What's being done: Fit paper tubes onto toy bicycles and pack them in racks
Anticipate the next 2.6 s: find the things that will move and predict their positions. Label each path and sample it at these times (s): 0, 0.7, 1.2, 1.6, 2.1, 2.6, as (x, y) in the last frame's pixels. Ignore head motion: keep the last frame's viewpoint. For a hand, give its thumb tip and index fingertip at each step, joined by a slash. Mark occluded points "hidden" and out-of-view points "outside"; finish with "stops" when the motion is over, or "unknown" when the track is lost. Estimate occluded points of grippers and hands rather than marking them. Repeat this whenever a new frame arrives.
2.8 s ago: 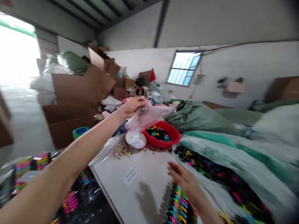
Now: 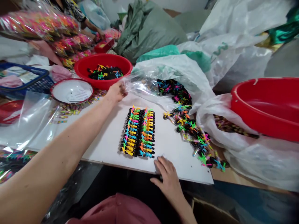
clear plastic bag: hidden (142, 103) (148, 93) (147, 73) (141, 108) (138, 119)
right hand: (153, 174)/(154, 161) (143, 130)/(142, 125) (165, 86)/(165, 85) (162, 70)/(164, 77) (155, 118)/(154, 118) (155, 130)/(154, 130)

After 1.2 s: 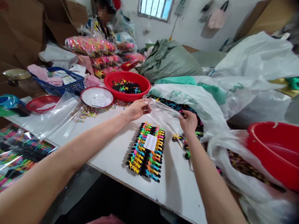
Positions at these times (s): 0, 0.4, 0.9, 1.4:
clear plastic bag: (164, 113) (168, 96) (154, 125) (150, 135)
left hand: (152, 105)/(154, 104) (154, 94)/(152, 95) (139, 123)/(137, 126) (134, 134)/(133, 137)
right hand: (181, 110)/(181, 109) (182, 97)/(183, 104) (166, 138)/(165, 138) (164, 150)/(163, 150)

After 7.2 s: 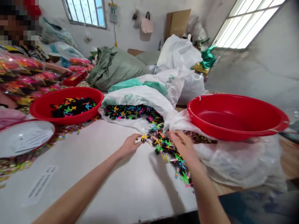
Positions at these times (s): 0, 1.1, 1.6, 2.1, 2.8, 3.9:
yellow toy bicycle: hidden hidden hidden hidden (108, 139) (104, 156)
left hand: (141, 142)/(143, 137) (128, 139)/(131, 138) (110, 127)/(112, 126) unknown
right hand: (170, 137)/(169, 134) (154, 123)/(155, 120) (136, 118)/(136, 118) (116, 114)/(121, 111) (115, 142)/(117, 136) (118, 155)/(118, 150)

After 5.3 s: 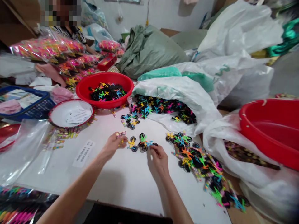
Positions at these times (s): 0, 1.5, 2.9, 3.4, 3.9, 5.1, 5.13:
orange and green toy bicycle: (143, 141) (159, 151) hidden hidden hidden hidden hidden
blue toy bicycle: (149, 146) (147, 158) (145, 157) (141, 165) (156, 163) hidden hidden
yellow toy bicycle: (132, 144) (132, 144) (132, 144) (132, 144) (132, 144) (140, 156) (140, 156)
bunch of colorful paper tubes: (121, 136) (133, 156) (126, 163) (126, 163) (129, 168) (129, 158) (128, 158)
left hand: (125, 135)/(125, 137) (140, 155)/(142, 153) (132, 160)/(134, 159) (137, 166)/(136, 164) (133, 164)/(134, 162) (133, 161)/(134, 159) (133, 161)/(135, 159)
right hand: (152, 151)/(149, 148) (156, 155)/(153, 155) (147, 159)/(146, 155) (141, 162)/(144, 168) (163, 161)/(165, 166) (140, 154)/(139, 158) (140, 155)/(139, 158)

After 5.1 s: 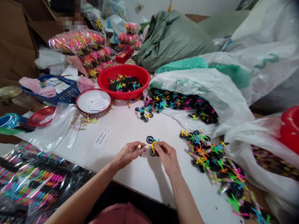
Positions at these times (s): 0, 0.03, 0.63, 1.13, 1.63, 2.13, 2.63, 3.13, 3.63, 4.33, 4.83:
yellow toy bicycle: (152, 146) (152, 147) (149, 152) hidden hidden hidden hidden hidden hidden hidden hidden
blue toy bicycle: hidden hidden (139, 111) (139, 111) (139, 111) (133, 113) (146, 141) (152, 144) (150, 151) hidden hidden
yellow toy bicycle: hidden hidden (146, 117) (146, 117) (146, 117) (146, 117) (146, 117) (146, 117) (146, 117) (144, 118) (146, 132)
bunch of colorful paper tubes: hidden hidden hidden (128, 104) (129, 119) (124, 135) (136, 133) (140, 145) (139, 150) (135, 149) (133, 136)
left hand: (145, 150)/(146, 149) (145, 150)/(146, 149) (148, 153)/(149, 154) (128, 109)/(131, 107) (129, 116)/(131, 121) (128, 127)/(128, 129) (143, 135)/(142, 132) (147, 144)/(148, 144) (148, 151)/(147, 151) (138, 149)/(139, 143) (136, 136)/(138, 136)
right hand: (153, 145)/(151, 148) (153, 146)/(151, 149) (152, 149)/(151, 154) (159, 121)/(158, 124) (132, 120)/(131, 120) (134, 115)/(130, 111) (145, 137)/(145, 135) (155, 142)/(154, 144) (150, 147)/(152, 153) (150, 118)/(146, 113) (144, 131)/(145, 133)

